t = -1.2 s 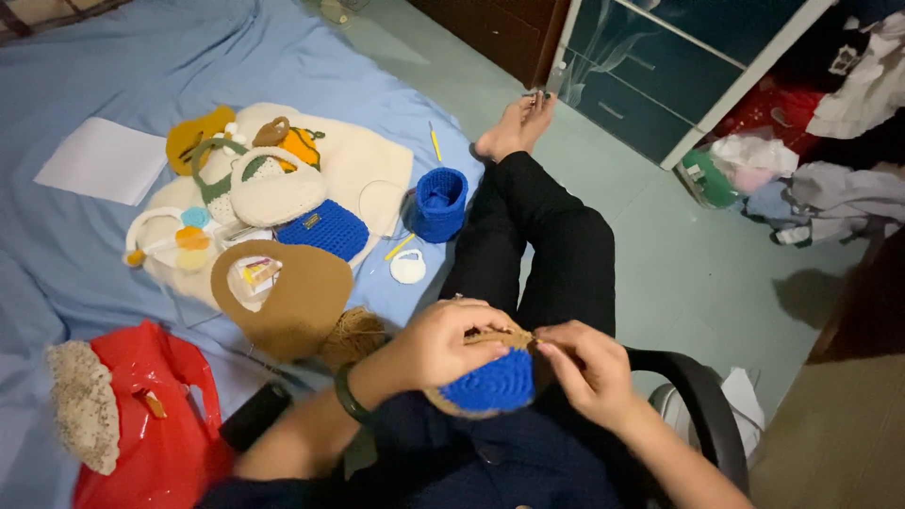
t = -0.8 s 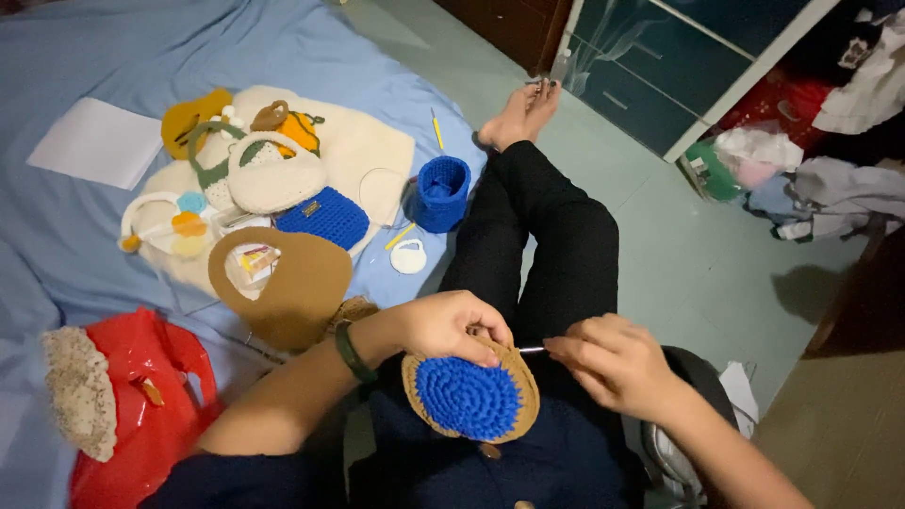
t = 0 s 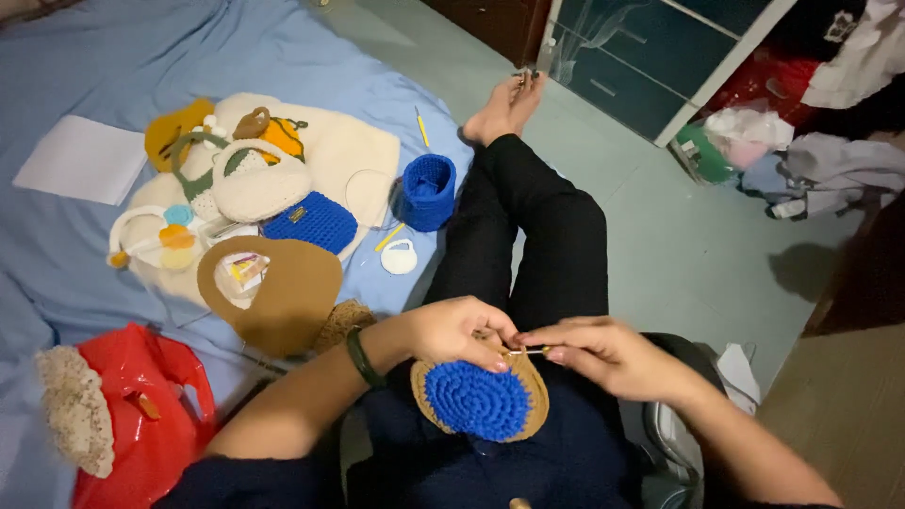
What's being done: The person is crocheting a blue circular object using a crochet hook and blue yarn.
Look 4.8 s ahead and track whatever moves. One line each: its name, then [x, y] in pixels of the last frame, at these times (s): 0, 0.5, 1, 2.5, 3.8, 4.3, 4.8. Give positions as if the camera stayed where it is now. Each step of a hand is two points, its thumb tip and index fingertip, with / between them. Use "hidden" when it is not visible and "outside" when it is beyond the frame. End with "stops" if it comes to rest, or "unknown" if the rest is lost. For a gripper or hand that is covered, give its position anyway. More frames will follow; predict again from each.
round blue crochet piece with tan border: [479, 396] [484, 389] [483, 379] [488, 370] [487, 383] [483, 385] [482, 377]
yellow-handled metal crochet hook: [540, 349] [528, 328] [522, 329] [527, 316] [531, 337] [546, 343] [541, 343]
left hand: [503, 376]/[515, 358] [507, 361]/[510, 352] [484, 303]/[498, 298] [497, 330]/[511, 316] [497, 349]/[514, 316] [489, 350]/[508, 320] [490, 347]/[506, 310]
right hand: [555, 355]/[524, 344] [534, 334]/[522, 338] [505, 356]/[512, 351] [534, 322]/[517, 311] [561, 342]/[528, 335] [548, 357]/[524, 330] [546, 358]/[515, 325]

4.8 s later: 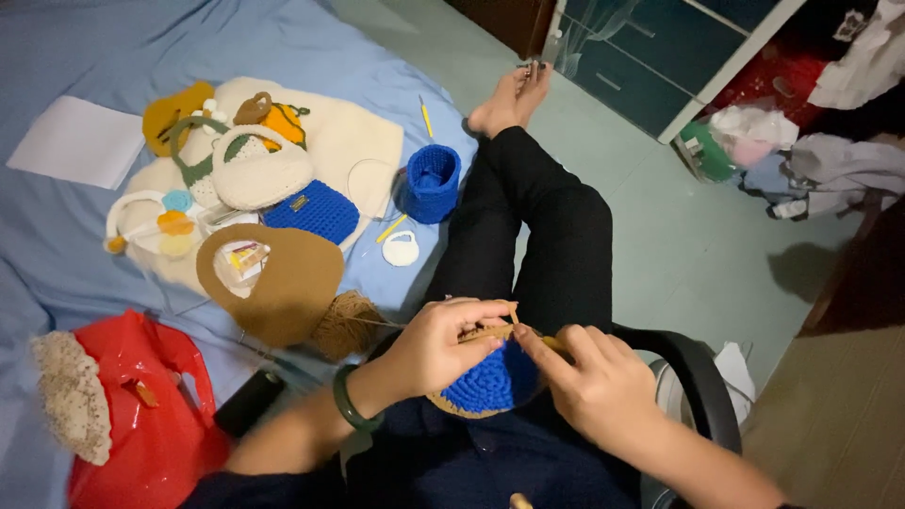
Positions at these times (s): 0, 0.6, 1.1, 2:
round blue crochet piece with tan border: [486, 373] [520, 323] [497, 337] [487, 370]
left hand: [495, 344]/[512, 306] [502, 334]/[514, 301] [495, 326]/[501, 289] [486, 343]/[505, 318]
right hand: [552, 355]/[522, 322] [547, 348]/[526, 319] [542, 332]/[527, 311] [546, 346]/[514, 317]

